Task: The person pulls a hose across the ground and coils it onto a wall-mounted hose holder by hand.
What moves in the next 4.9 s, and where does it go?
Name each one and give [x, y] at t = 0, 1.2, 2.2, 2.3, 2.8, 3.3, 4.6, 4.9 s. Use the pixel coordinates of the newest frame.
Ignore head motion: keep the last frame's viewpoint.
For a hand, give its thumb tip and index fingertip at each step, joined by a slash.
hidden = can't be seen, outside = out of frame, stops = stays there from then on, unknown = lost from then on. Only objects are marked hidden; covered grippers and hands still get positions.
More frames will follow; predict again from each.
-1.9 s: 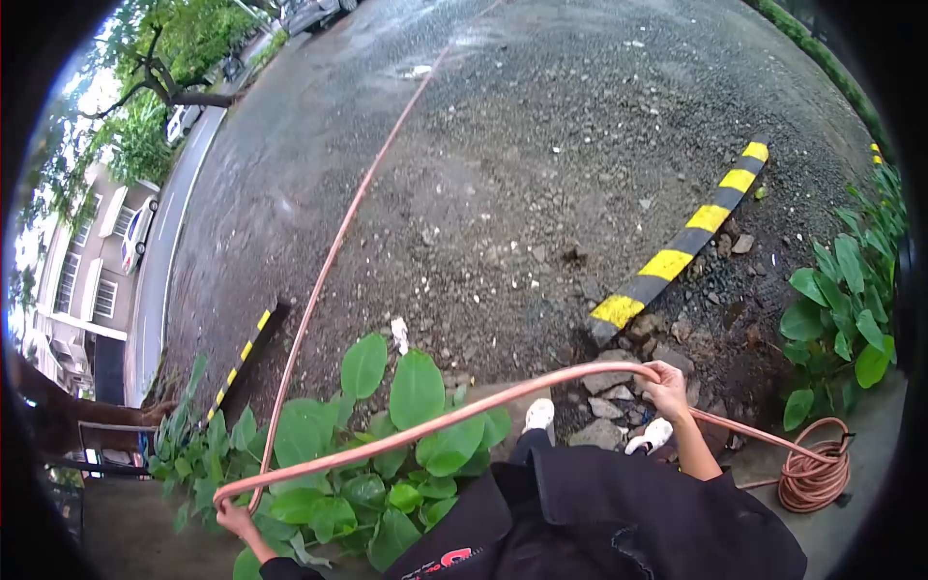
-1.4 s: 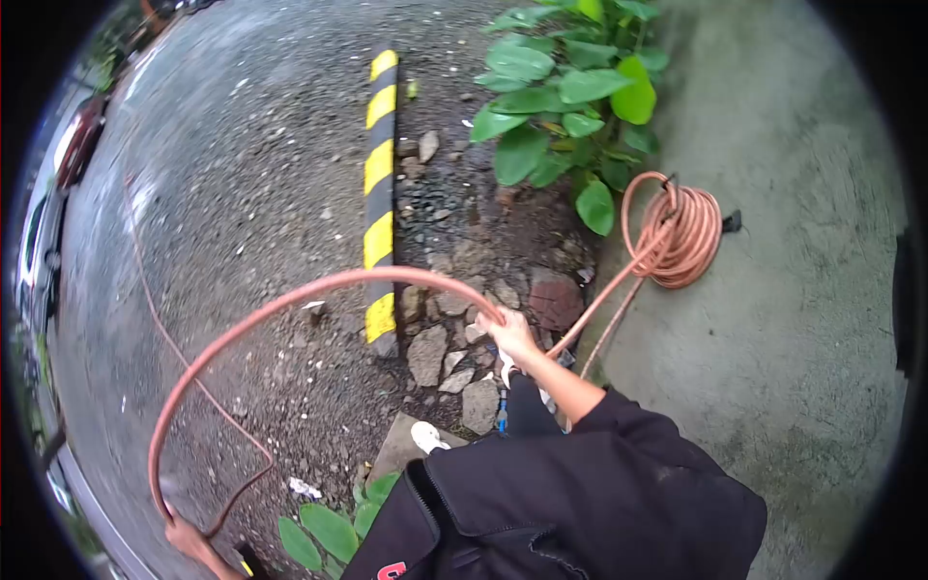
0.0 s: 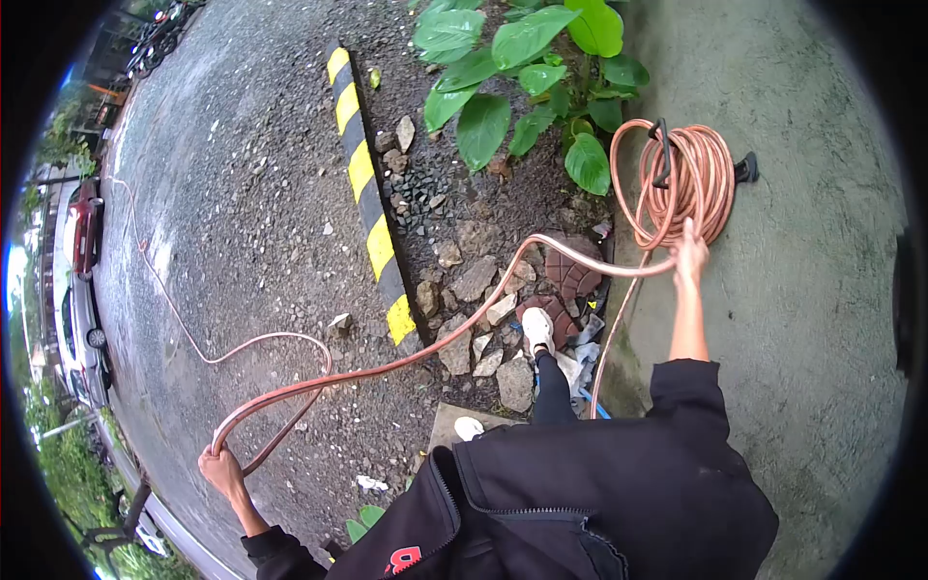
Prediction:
orange garden hose with blue stripe: [435, 348] [354, 412] [295, 534] [297, 532] [211, 487] [275, 504] [467, 65] [488, 25]
left hand: [218, 440]/[222, 451] [260, 557]/[268, 571] [319, 515]/[314, 515] [324, 480]/[319, 478] [271, 491]/[279, 493] outside [187, 295]/[187, 284] [218, 265]/[216, 281]
right hand: [685, 218]/[678, 232] [452, 396]/[420, 375] outside unknown

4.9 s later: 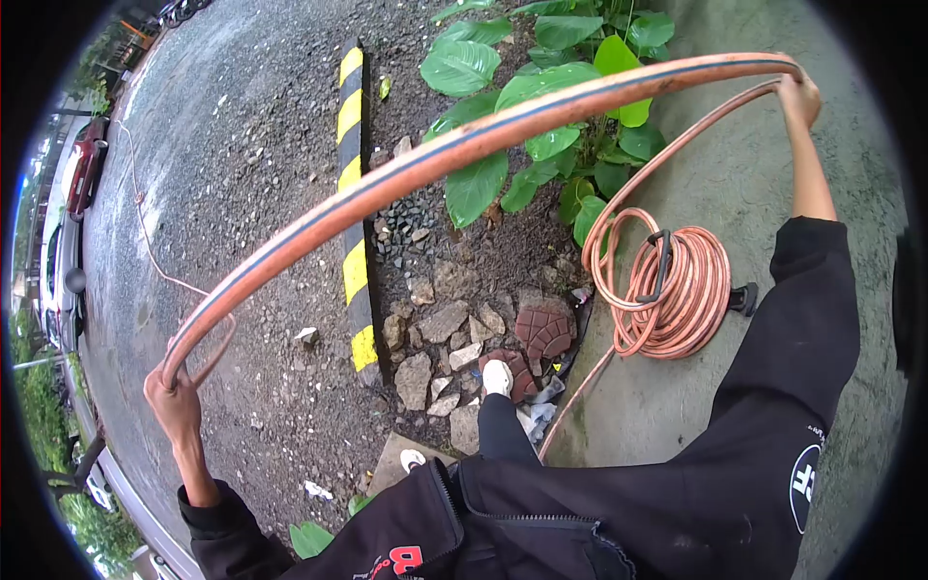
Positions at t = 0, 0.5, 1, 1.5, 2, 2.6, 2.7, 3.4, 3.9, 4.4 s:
orange garden hose with blue stripe: [464, 146] [321, 336] [338, 430] [311, 486] [320, 574] outside outside [251, 442] [281, 209] [479, 207]
left hand: [172, 357]/[172, 368] [72, 474]/[84, 485] [126, 545]/[129, 545] outside unknown
right hand: [779, 63]/[782, 63] [454, 306]/[462, 299] [415, 424]/[414, 418] [389, 490]/[363, 462] [361, 485]/[336, 463] [407, 500]/[398, 499] [412, 503]/[411, 503] [303, 376]/[299, 375] [486, 130]/[484, 120] [713, 194]/[713, 186]

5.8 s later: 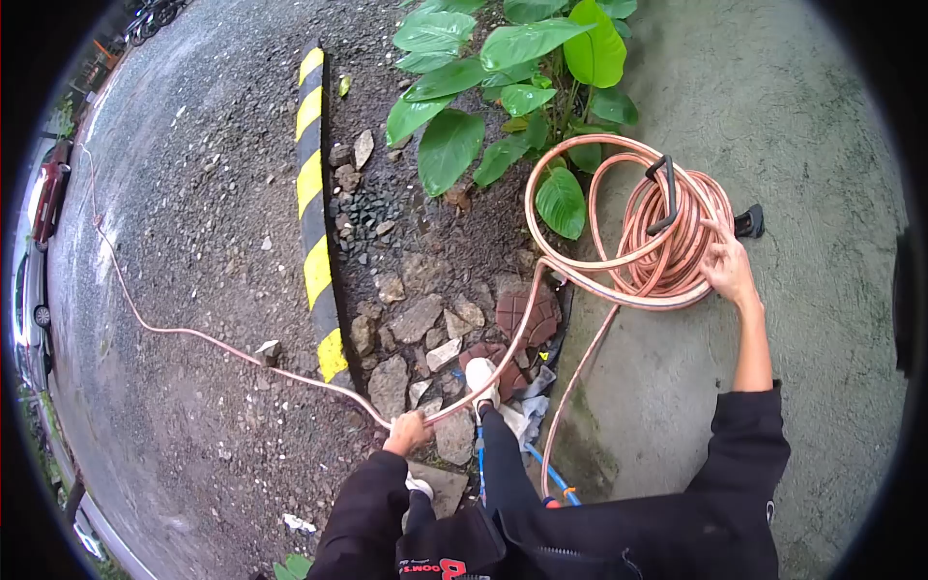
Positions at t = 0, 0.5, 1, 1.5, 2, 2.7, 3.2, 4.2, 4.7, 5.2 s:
orange garden hose with blue stripe: [624, 297] [686, 248] [700, 251] [684, 261] [663, 305] [515, 323] [493, 337] [588, 223] [508, 81] [526, 176]
left hand: [431, 426]/[423, 420] [594, 246]/[566, 216] [636, 313]/[640, 306] [625, 284]/[623, 278] [571, 272]/[570, 268] [416, 391]/[416, 370] [394, 386]/[386, 385] [343, 84]/[318, 121] [413, 45]/[393, 66] [365, 24]/[356, 45]
right hand: [708, 261]/[711, 264] [727, 284]/[730, 287] [729, 238]/[736, 227] [683, 312]/[701, 303] [605, 312]/[614, 310] [608, 302]/[610, 302] [610, 303]/[612, 304] [578, 287]/[572, 290] [573, 258]/[597, 217] [573, 277]/[573, 249]

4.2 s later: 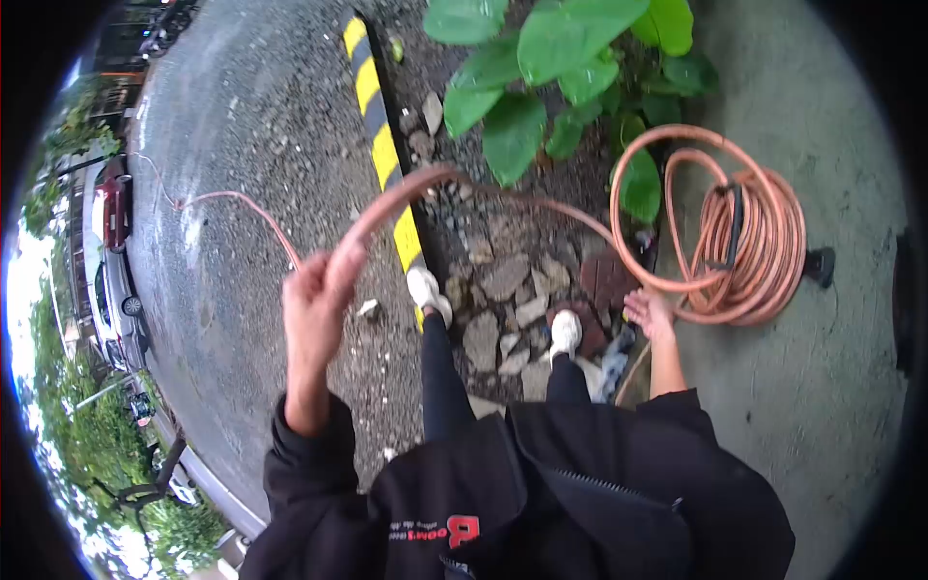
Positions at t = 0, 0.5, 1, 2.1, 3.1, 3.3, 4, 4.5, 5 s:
orange garden hose with blue stripe: [638, 268] [528, 183] [569, 238] [831, 284] [775, 272] [776, 280] [731, 255] [726, 262] [686, 275]
left hand: [358, 252]/[352, 282] [423, 118]/[411, 140] [358, 123]/[361, 142] unknown
right hand: [643, 289]/[639, 288] [611, 318]/[636, 289] [632, 293]/[635, 265] [716, 161]/[714, 162] [758, 354]/[741, 311] [723, 292]/[746, 292] [660, 410]/[661, 405] [648, 319]/[649, 317] [635, 229]/[631, 228]

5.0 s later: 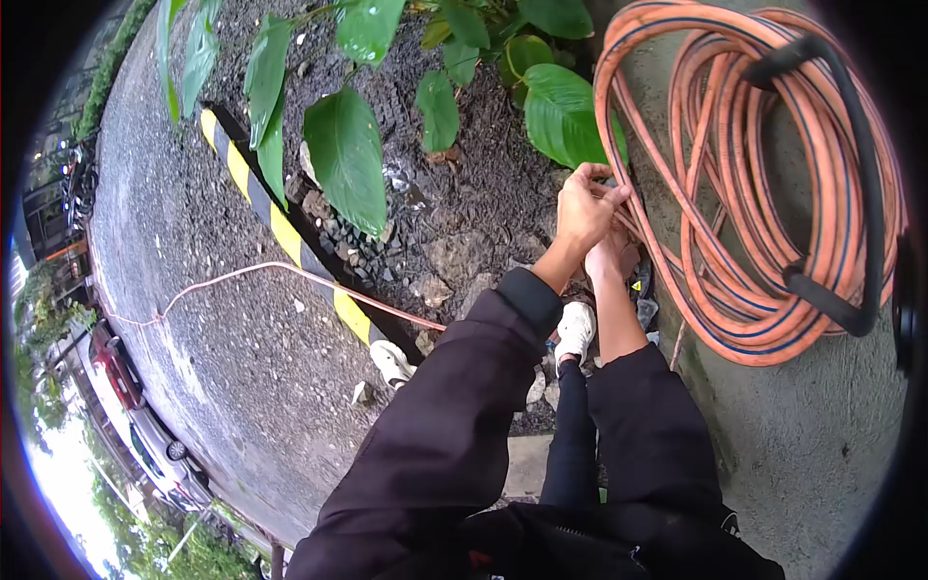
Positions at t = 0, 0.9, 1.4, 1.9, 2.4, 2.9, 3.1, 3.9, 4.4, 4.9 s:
orange garden hose with blue stripe: [710, 246] [682, 201] [555, 221] [658, 194] [807, 190] [782, 165] [775, 168] [794, 182] [820, 266] [826, 189]
left hand: [627, 192]/[607, 181] [432, 214]/[376, 169] [404, 189]/[407, 180] [165, 114]/[169, 89] unknown
right hand: [599, 202]/[591, 200] [605, 163]/[577, 149] [619, 174]/[591, 164] [597, 127]/[562, 111] [658, 179]/[642, 164] [671, 185]/[649, 180] [684, 187]/[661, 179] [655, 200]/[658, 164] [665, 212]/[671, 183] [661, 341]/[670, 311]

